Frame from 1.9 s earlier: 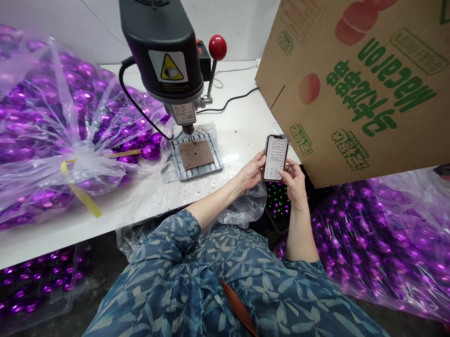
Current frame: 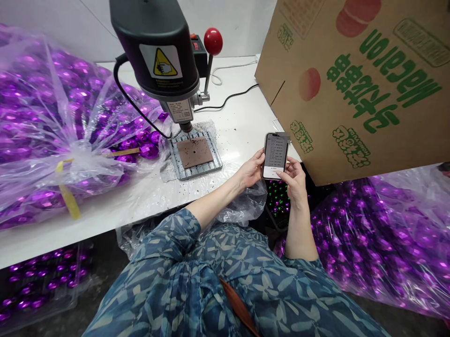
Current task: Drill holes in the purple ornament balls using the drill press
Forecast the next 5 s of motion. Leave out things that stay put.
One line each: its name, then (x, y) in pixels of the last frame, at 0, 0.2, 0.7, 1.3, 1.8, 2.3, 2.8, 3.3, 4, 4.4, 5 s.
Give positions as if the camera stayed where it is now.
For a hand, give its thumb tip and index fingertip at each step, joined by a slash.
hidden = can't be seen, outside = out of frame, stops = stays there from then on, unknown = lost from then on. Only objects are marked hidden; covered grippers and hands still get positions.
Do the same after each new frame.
black smartphone: (275, 156) (275, 157) (275, 156) (276, 156) (276, 158) (282, 163) (278, 162) stops
left hand: (267, 154)/(268, 144) (267, 154)/(268, 144) (267, 154)/(269, 144) (268, 154)/(270, 145) (269, 155)/(272, 146) (278, 160)/(278, 153) (273, 159)/(273, 151) stops

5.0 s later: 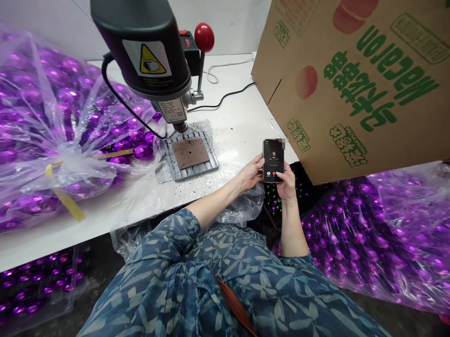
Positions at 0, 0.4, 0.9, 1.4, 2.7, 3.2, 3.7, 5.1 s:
black smartphone: (274, 161) (274, 161) (273, 162) (274, 162) (275, 168) (279, 169) (275, 166) (273, 164)
left hand: (267, 158)/(268, 151) (265, 158)/(269, 151) (265, 159)/(268, 151) (268, 160)/(269, 152) (272, 165)/(272, 158) (275, 167)/(275, 160) (270, 164)/(271, 158) (270, 162)/(269, 154)
right hand: (281, 165)/(275, 160) (277, 167)/(273, 161) (280, 165)/(274, 160) (281, 165)/(278, 159) (272, 163)/(272, 152) (295, 162)/(295, 156) (288, 169)/(285, 166) (282, 169)/(278, 168)

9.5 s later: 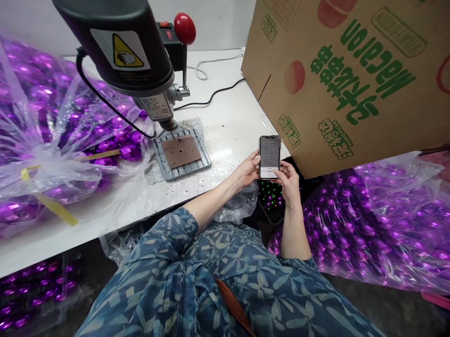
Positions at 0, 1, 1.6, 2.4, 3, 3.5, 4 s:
black smartphone: (269, 157) (273, 162) (274, 163) (283, 165) (278, 165) stops
left hand: (262, 155)/(264, 148) (268, 158)/(267, 153) (266, 163)/(269, 154) (243, 158)/(247, 153) (261, 166)/(262, 159) (270, 156)/(271, 158) (270, 156)/(270, 163)

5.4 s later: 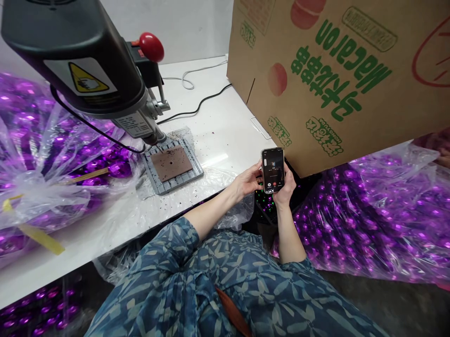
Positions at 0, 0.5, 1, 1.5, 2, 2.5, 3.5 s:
black smartphone: (273, 170) (273, 172) (274, 172) (274, 169) (275, 169) (275, 167) (294, 166)
left hand: (265, 159)/(263, 167) (267, 160)/(264, 169) (263, 158)/(267, 166) (265, 161)/(268, 160) (271, 163)/(270, 159) (269, 162)/(269, 158) (277, 198)/(298, 192)
right hand: (289, 169)/(282, 163) (289, 172)/(283, 165) (289, 171)/(280, 167) (288, 169)/(277, 167) (289, 169)/(273, 167) (295, 169)/(269, 167) (308, 169)/(285, 166)

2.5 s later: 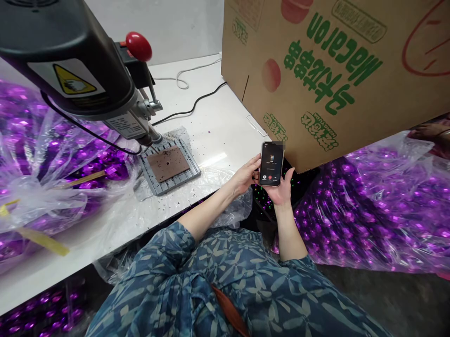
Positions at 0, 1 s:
black smartphone: (271, 164) (290, 161)
left hand: (265, 158)/(266, 155) (274, 194)/(295, 188)
right hand: (292, 164)/(266, 164) (304, 164)/(282, 162)

